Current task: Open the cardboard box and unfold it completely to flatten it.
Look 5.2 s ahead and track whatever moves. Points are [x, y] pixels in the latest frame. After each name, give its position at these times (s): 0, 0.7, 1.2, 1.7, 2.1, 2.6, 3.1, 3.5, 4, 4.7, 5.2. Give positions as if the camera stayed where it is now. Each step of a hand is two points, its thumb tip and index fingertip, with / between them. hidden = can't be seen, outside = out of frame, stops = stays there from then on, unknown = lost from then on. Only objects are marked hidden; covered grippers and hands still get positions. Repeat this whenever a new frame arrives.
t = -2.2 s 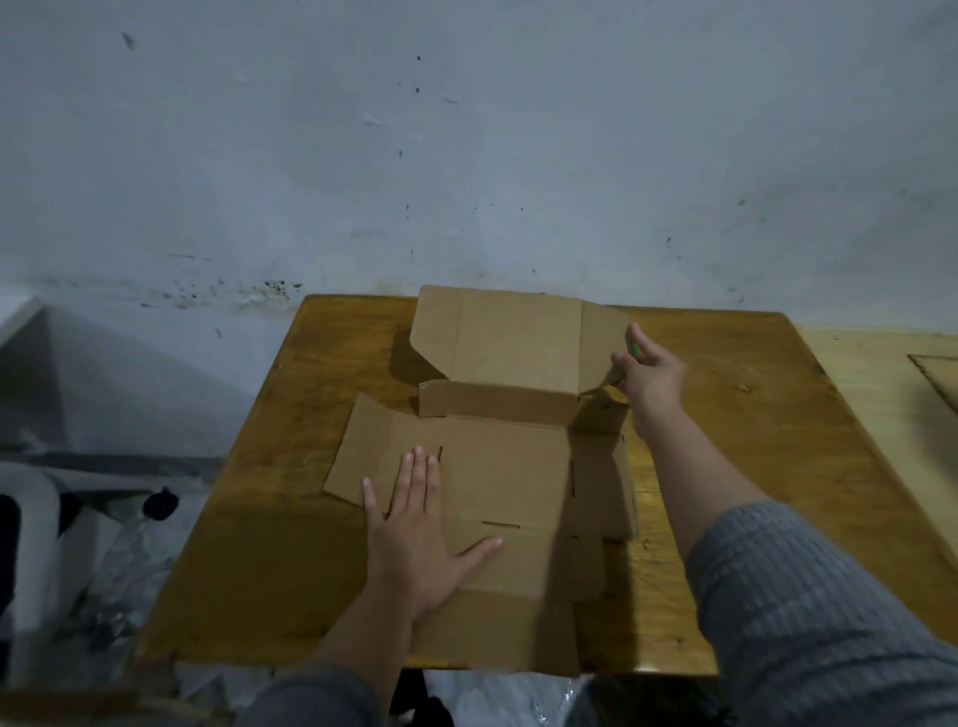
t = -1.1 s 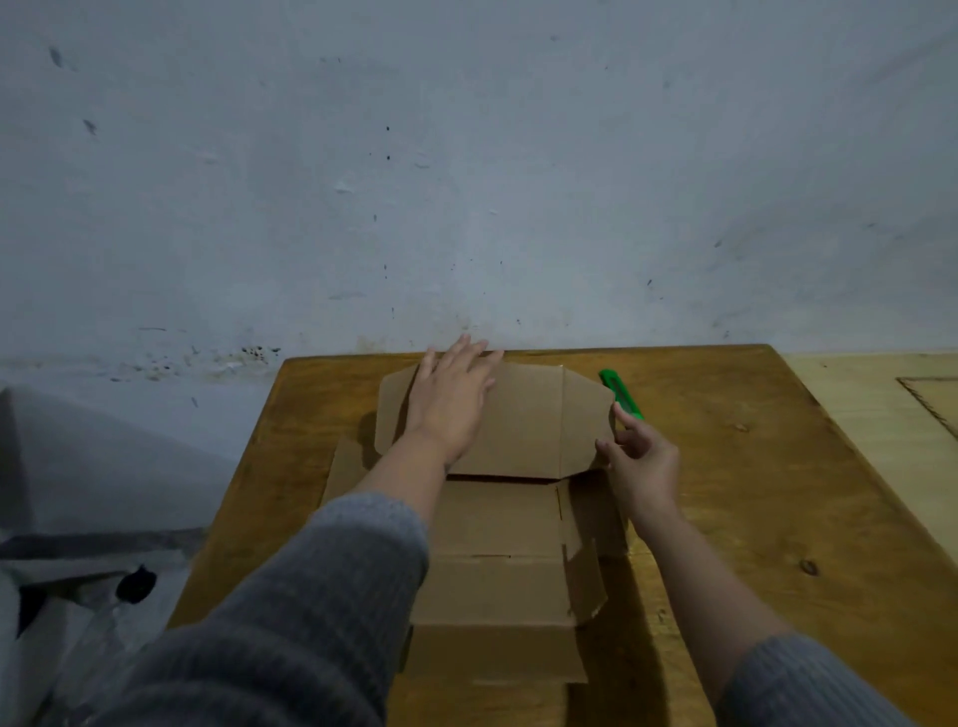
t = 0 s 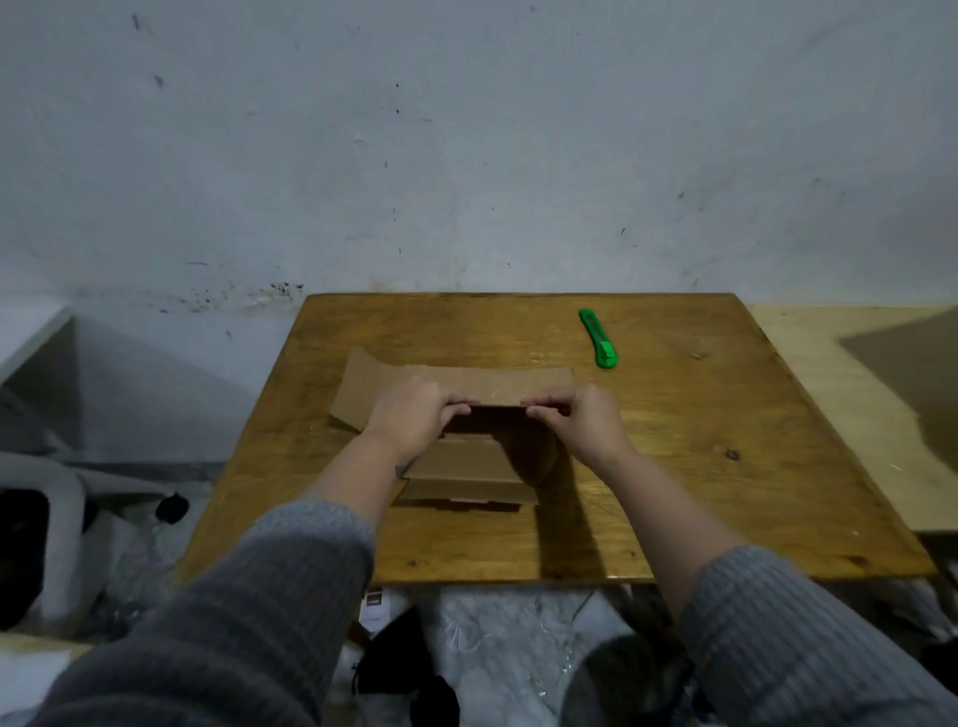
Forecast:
brown cardboard box: [472, 420] [473, 431] [476, 428] [476, 415] [478, 419] [476, 408] [473, 405] [481, 402] [477, 400] [458, 399] [449, 401]
left hand: [468, 401]/[478, 394] [486, 446]/[484, 423] [493, 431]/[478, 394] [482, 426]/[481, 391] [481, 434]/[478, 397] [474, 398]/[481, 401] [486, 422]/[484, 389] [481, 420]/[486, 389] stops
right hand: [530, 407]/[524, 393] [551, 480]/[544, 444] [544, 448]/[549, 413] [558, 409]/[555, 383] [585, 480]/[567, 450] [555, 433]/[560, 394] [546, 419]/[559, 390] [587, 403]/[598, 388] [570, 398]/[574, 376] [536, 417]/[523, 385] [520, 424]/[510, 393]

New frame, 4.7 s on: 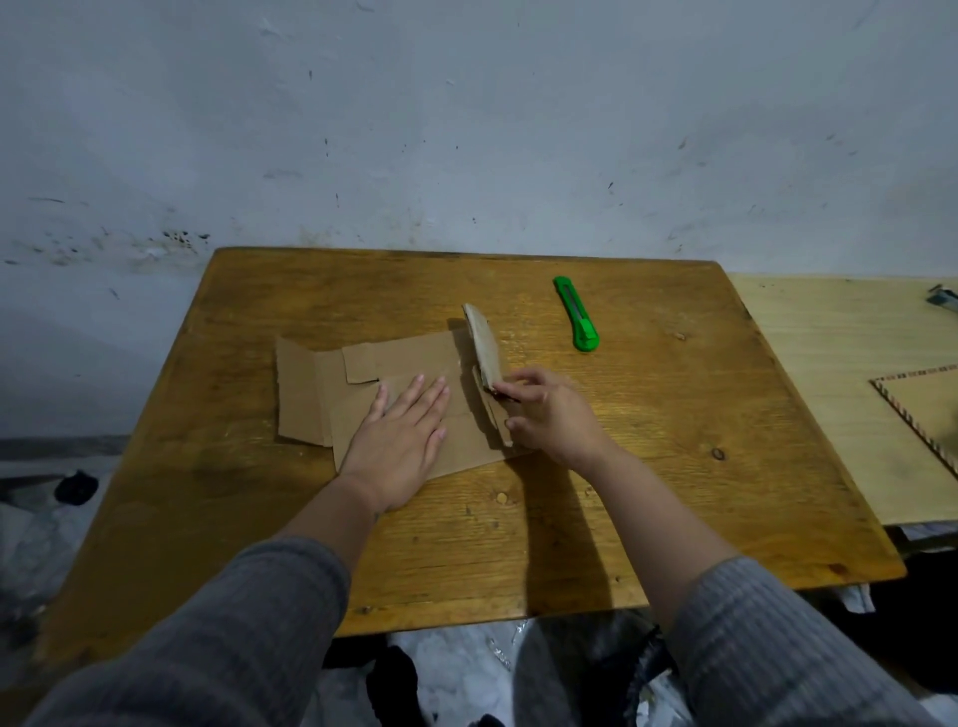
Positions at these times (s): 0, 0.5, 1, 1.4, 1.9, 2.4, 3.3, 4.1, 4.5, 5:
brown cardboard box: [416, 397] [405, 399] [408, 405] [406, 404] [426, 397] [444, 387] stops
left hand: [444, 425]/[449, 382] [442, 421]/[448, 378] [338, 463]/[325, 453] [319, 415]/[306, 401] [374, 382]/[388, 409] [455, 387]/[441, 349] [397, 371]/[393, 346] [451, 373]/[436, 334] stops
right hand: [510, 419]/[495, 378] [490, 425]/[478, 386] [488, 424]/[481, 382] [489, 423]/[481, 381] [488, 425]/[481, 382] [488, 422]/[481, 383] [483, 419]/[478, 377] [490, 415]/[480, 376] [465, 367]/[466, 332] [466, 370]/[466, 334]

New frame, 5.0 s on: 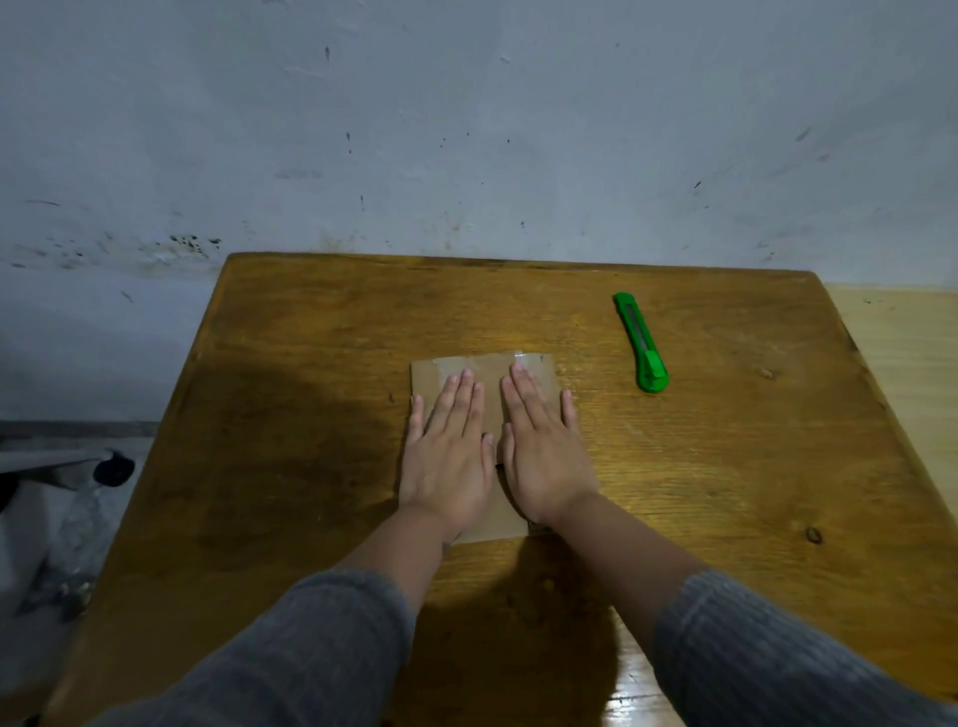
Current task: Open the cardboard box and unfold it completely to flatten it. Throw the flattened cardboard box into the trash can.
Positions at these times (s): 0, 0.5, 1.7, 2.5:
brown cardboard box: [486, 444] [490, 445] outside outside
left hand: [489, 426]/[475, 374] [485, 432]/[444, 383] outside outside
right hand: [511, 425]/[510, 373] [516, 423]/[518, 378] outside outside

